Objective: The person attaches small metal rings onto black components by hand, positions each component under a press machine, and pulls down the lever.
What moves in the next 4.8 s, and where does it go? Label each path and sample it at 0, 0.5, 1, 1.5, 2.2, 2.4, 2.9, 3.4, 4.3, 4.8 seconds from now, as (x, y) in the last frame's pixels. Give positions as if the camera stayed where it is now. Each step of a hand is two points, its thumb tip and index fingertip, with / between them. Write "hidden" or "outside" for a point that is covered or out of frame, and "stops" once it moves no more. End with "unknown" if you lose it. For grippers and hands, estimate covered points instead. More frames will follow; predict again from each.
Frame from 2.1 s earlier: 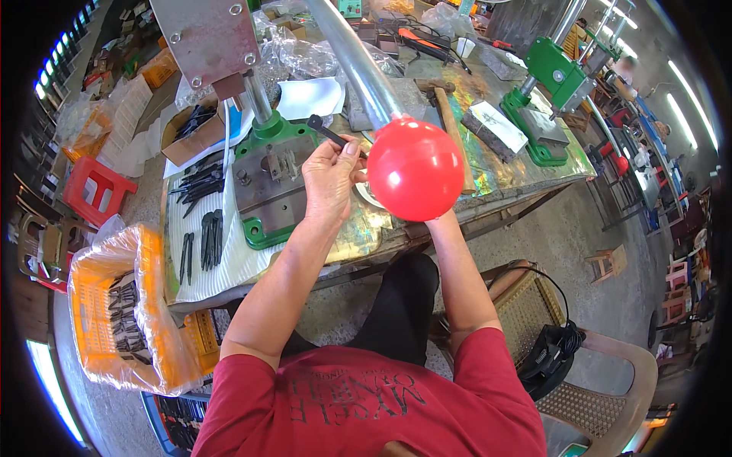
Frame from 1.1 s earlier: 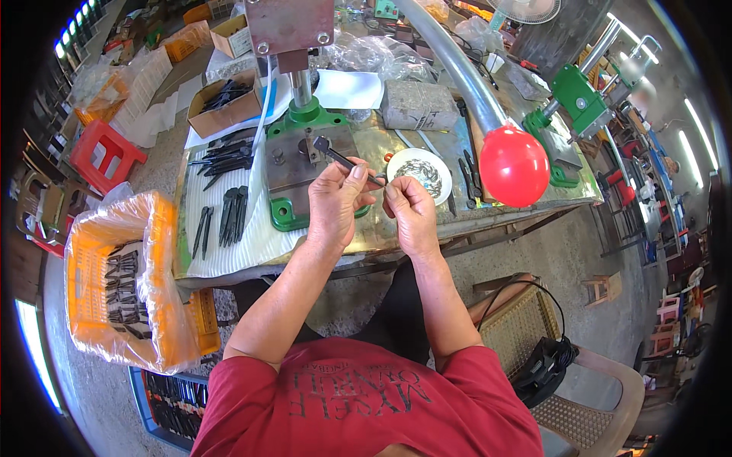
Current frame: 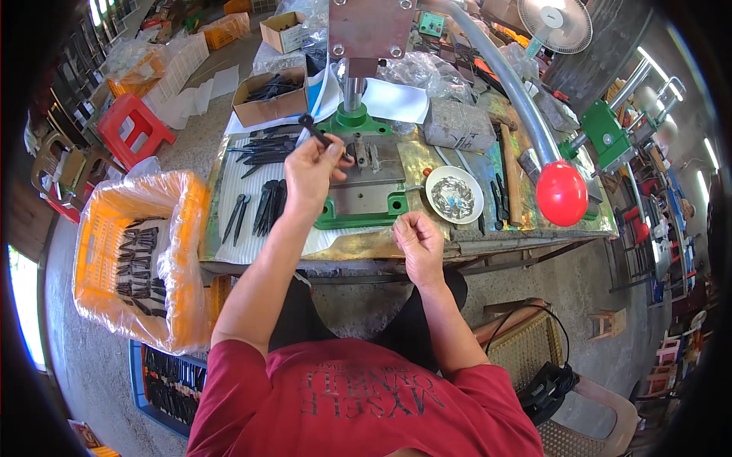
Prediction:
press lever with red ball knob: (562, 193) (562, 193) (562, 193) (562, 193) (562, 193) (563, 200) (561, 197) (560, 195) (560, 199) (459, 207)
black round-headed component: (323, 137) (337, 125) (336, 125) (354, 126) (358, 124) (359, 123) (358, 123) (359, 121) (361, 121) (360, 128)
left hand: (341, 144)/(342, 143) (349, 131)/(349, 127) (347, 132)/(348, 128) (355, 136)/(355, 131) (356, 137)/(357, 130) (356, 136)/(358, 130) (357, 135)/(357, 129) (359, 135)/(357, 130) (362, 136)/(359, 128) (357, 139)/(355, 134)

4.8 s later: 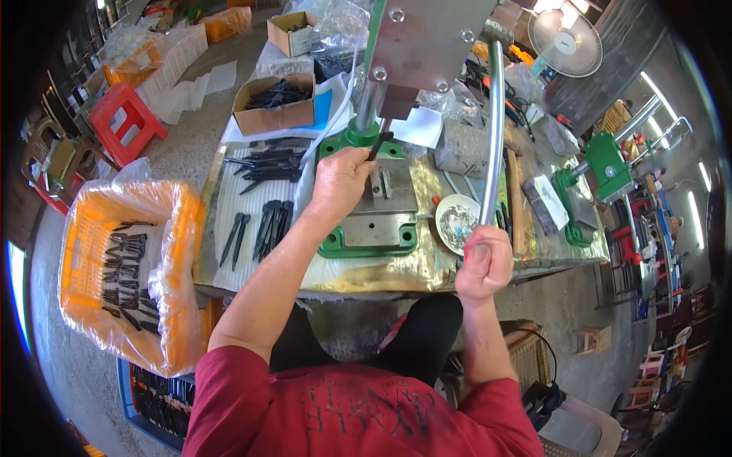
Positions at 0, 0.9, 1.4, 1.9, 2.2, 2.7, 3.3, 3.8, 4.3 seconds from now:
press lever with red ball knob: (482, 251) (590, 260) (598, 261) stops
black round-headed component: (375, 150) (375, 142) (339, 134) (319, 160) (302, 176) (277, 201) (267, 217) (238, 230) (210, 215)
left hand: (371, 162)/(369, 156) (375, 159)/(372, 152) (356, 143)/(355, 147) (333, 165)/(339, 166) (315, 183)/(323, 183) (294, 205)/(300, 200) (284, 225)/(290, 219) (253, 236)/(259, 229) (217, 233)/(212, 236)
right hand: (473, 240)/(474, 245) (612, 268)/(608, 205) (599, 291)/(608, 261) (529, 271)/(522, 255) (496, 268)/(487, 254) (458, 263)/(445, 255) (417, 268)/(406, 267) (390, 282)/(383, 283) (366, 286)/(360, 287)

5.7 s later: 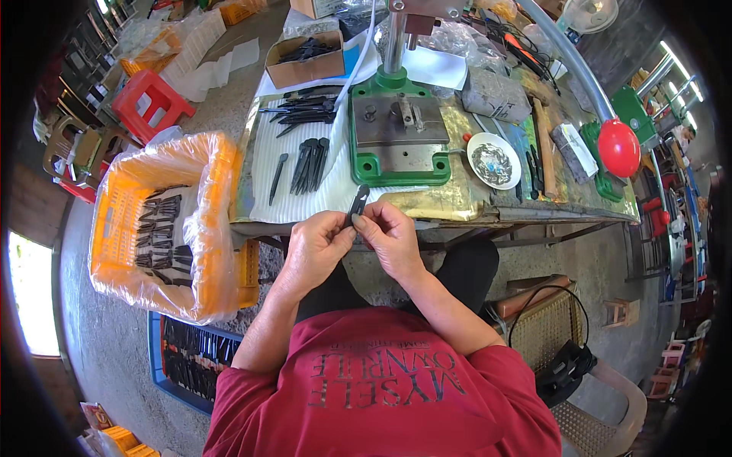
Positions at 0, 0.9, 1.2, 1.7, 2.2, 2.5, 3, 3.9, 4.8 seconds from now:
black round-headed component: (359, 205) (375, 215) (376, 214) (375, 209) (383, 190) (390, 180) (399, 164) (407, 155) (407, 153)
black round-headed component: (355, 209) (360, 220) (360, 219) (359, 216) (369, 198) (376, 188) (387, 173) (393, 166) (392, 165)
left hand: (352, 229)/(348, 224) (364, 236)/(370, 229) (366, 236)/(371, 231) (367, 230)/(370, 230) (378, 215)/(378, 217) (385, 205)/(385, 207) (392, 189)/(392, 192) (399, 180)/(398, 183) (400, 180)/(400, 183)
right hand: (360, 218)/(361, 220) (375, 223)/(378, 231) (376, 224)/(377, 230) (375, 218)/(377, 225) (386, 198)/(386, 205) (393, 186)/(391, 192) (401, 172)/(398, 175) (409, 162)/(405, 166) (409, 162)/(405, 165)

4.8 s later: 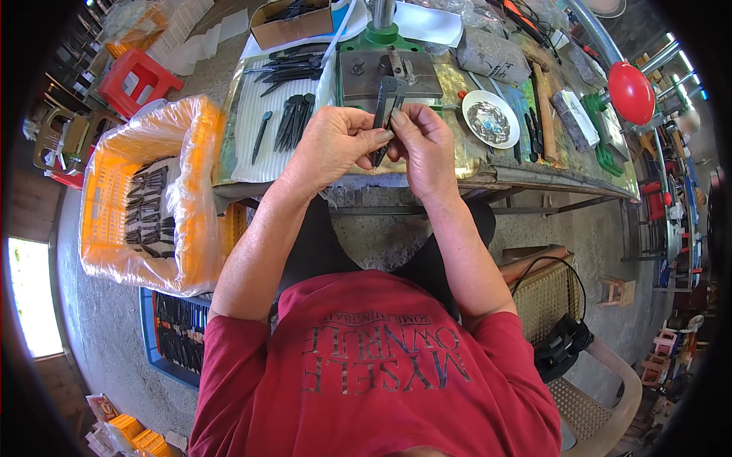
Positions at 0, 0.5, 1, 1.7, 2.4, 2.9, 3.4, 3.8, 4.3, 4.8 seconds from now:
black round-headed component: (397, 104) (397, 104) (399, 103) (385, 114) (258, 122) (288, 108) (295, 107) hidden hidden hidden
black round-headed component: (380, 114) (381, 113) (381, 114) (368, 122) (253, 129) (252, 133) stops
left hand: (390, 132)/(389, 136) (391, 131)/(390, 135) (390, 130)/(389, 135) (374, 145)/(375, 147) (253, 139)/(248, 142) (287, 123)/(279, 117) (308, 121)/(297, 122) (291, 104)/(285, 103) (290, 84)/(290, 74) (277, 84)/(278, 82)
right hand: (399, 113)/(395, 117) (398, 112)/(397, 117) (399, 112)/(397, 117) (384, 125)/(381, 131) (377, 148)/(371, 154) (385, 155)/(380, 159) (392, 157)/(384, 161) (393, 159)/(386, 163) (390, 165)/(384, 167) (381, 170)/(376, 170)

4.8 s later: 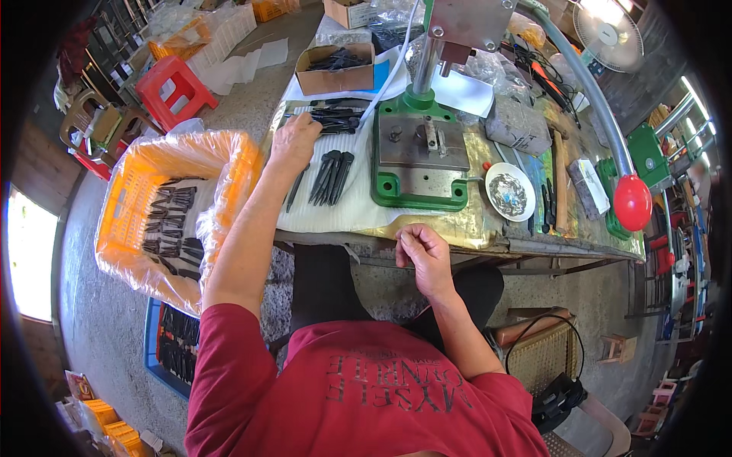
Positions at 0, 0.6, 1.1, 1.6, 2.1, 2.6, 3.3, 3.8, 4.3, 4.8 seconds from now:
black round-headed component: (311, 121) (390, 238) (389, 248) (388, 252) (388, 257) (385, 242) (377, 212) stops
left hand: (315, 133)/(316, 130) (384, 247)/(389, 230) (387, 265)/(387, 259) unknown
right hand: (405, 234)/(400, 234) (407, 230)/(405, 224) (457, 218)/(455, 213) (515, 192)/(517, 191) (517, 187)/(516, 186) (518, 185)/(521, 179) (419, 242)/(427, 227) (415, 244)/(423, 229) (414, 245)/(423, 231) (415, 237)/(426, 219)

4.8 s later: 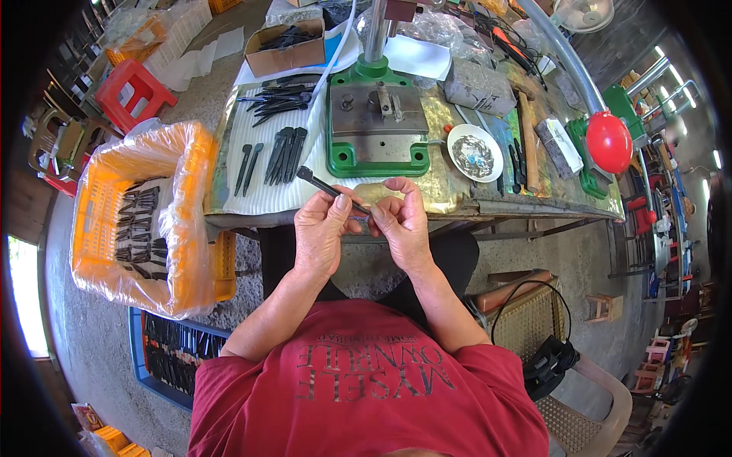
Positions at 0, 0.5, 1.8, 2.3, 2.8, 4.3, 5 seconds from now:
press lever with red ball knob: (609, 142) (609, 142) (609, 142) (609, 142) (609, 142) (598, 156) (486, 164)
black round-headed component: (331, 190) (330, 174) (363, 69) (377, 69) (381, 72) (382, 71) (377, 76)
left hand: (345, 197)/(350, 191) (340, 178)/(346, 175) (374, 79)/(372, 76) (378, 81)/(377, 80) (379, 86)/(379, 80) (383, 87)/(379, 82) (378, 89)/(374, 89)
right hand: (376, 207)/(386, 187) (385, 199)/(386, 183) (390, 213)/(386, 204) (390, 213)/(386, 203) (402, 215)/(395, 208) (612, 131)/(600, 123) (473, 146)/(480, 153)

